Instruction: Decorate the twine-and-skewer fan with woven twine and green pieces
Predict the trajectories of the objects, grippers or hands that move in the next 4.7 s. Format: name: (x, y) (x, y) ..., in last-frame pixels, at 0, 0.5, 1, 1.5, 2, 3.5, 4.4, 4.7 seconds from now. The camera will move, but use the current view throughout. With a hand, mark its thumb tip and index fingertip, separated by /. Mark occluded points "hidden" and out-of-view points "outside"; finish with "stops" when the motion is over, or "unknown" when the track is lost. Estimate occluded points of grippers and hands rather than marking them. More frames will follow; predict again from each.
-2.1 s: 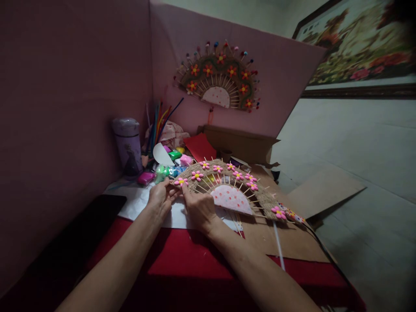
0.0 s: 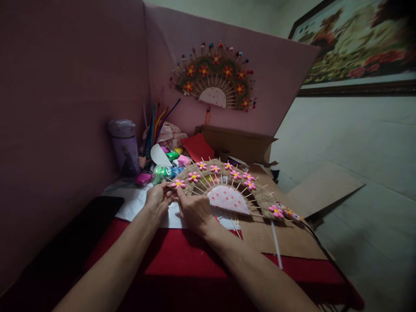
left hand: (166, 181)/(170, 182) (167, 181)/(171, 183) (167, 182)/(171, 182) (167, 182)/(171, 183) (167, 181)/(172, 181) (165, 179)/(170, 182) (182, 191)/(181, 180) (181, 185)/(180, 180)
right hand: (178, 204)/(178, 186) (177, 202)/(177, 189) (179, 194)/(177, 188) (179, 194)/(177, 188) (181, 194)/(179, 186) (192, 182)/(188, 179) (202, 178)/(197, 180) (198, 180)/(194, 180)

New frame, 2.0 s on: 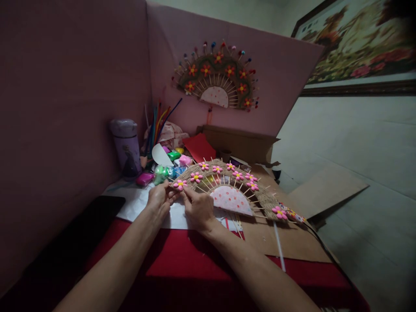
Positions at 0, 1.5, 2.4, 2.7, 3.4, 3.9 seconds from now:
left hand: (169, 181)/(173, 180) (167, 179)/(172, 182) (183, 191)/(182, 180) (182, 185)/(181, 180) (170, 179)/(176, 181) (171, 178)/(177, 180)
right hand: (183, 194)/(180, 186) (194, 182)/(189, 179) (203, 178)/(199, 180) (200, 180)/(195, 180) (205, 181)/(201, 178) (199, 183)/(192, 177)

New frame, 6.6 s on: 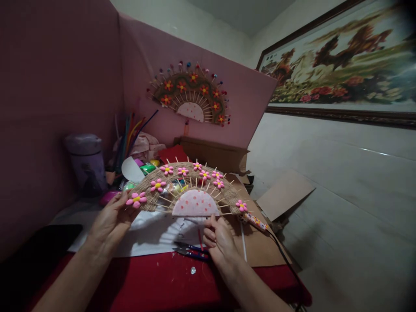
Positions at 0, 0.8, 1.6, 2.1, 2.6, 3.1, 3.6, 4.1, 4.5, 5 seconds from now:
twine-and-skewer fan with pink flowers: (194, 190) (178, 197) stops
left hand: (129, 195)/(130, 191) (118, 196)/(107, 198) (218, 220)/(220, 219) (206, 214)/(208, 215) (205, 214)/(206, 216) stops
right hand: (206, 211)/(213, 218) (201, 218)/(200, 222) (234, 184)/(229, 185) (230, 189)/(226, 192) (231, 188)/(228, 187) (229, 189)/(228, 193) (229, 189)/(227, 191) (230, 190)/(228, 195) (233, 188)/(231, 185) (231, 189)/(230, 190)

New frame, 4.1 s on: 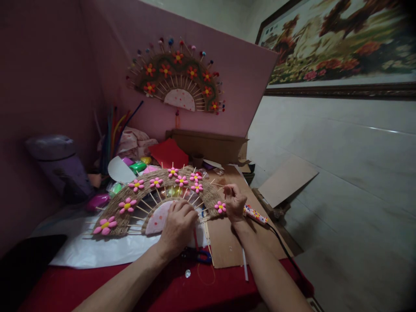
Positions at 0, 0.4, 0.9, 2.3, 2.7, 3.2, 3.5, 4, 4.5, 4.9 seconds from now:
right hand: (225, 186)/(224, 191) (229, 184)/(227, 180) (226, 184)/(225, 186) (226, 185)/(223, 184) (223, 185)/(222, 188) (226, 185)/(223, 183) (224, 186)/(223, 189) (226, 185)/(224, 183) (223, 185)/(225, 188) (224, 186)/(224, 189)

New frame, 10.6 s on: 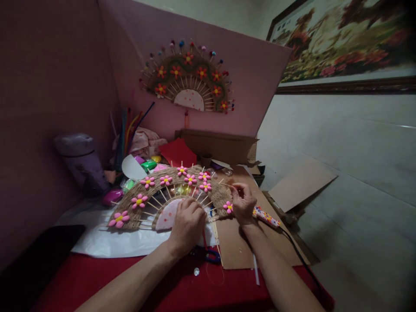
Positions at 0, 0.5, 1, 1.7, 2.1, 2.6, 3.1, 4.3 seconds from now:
left hand: (205, 212)/(206, 218) (207, 215)/(208, 221) (205, 215)/(207, 221) (204, 213)/(206, 217) (203, 213)/(206, 215) (199, 206)/(199, 194) (197, 208)/(201, 209) (202, 210)/(203, 217)
right hand: (231, 186)/(232, 187) (230, 187)/(232, 189) (233, 186)/(235, 186) (239, 182)/(238, 184) (232, 185)/(230, 184) (210, 191)/(210, 202) (207, 192)/(204, 208) (176, 156)/(174, 158)

